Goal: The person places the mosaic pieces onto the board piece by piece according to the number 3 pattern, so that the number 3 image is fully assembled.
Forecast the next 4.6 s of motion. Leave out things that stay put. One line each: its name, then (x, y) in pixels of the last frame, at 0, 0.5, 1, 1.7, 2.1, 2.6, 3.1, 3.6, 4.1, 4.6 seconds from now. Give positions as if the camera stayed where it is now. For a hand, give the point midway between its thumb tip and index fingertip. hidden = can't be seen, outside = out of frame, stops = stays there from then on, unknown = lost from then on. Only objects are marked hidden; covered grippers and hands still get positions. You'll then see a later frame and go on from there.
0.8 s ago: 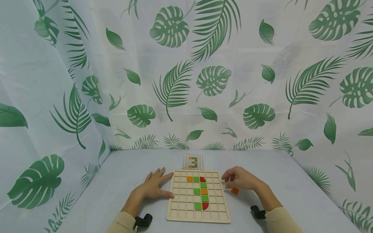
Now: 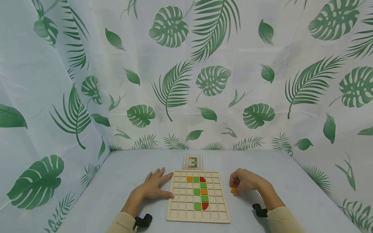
orange square mosaic tile: (234, 190) (231, 190) (225, 186) (213, 182) (207, 181) (201, 183) (194, 187) (191, 196) (189, 200) (190, 205)
right hand: (239, 191) (236, 190) (229, 185) (217, 181) (212, 180) (207, 181) (200, 186) (196, 195) (195, 199) (195, 203)

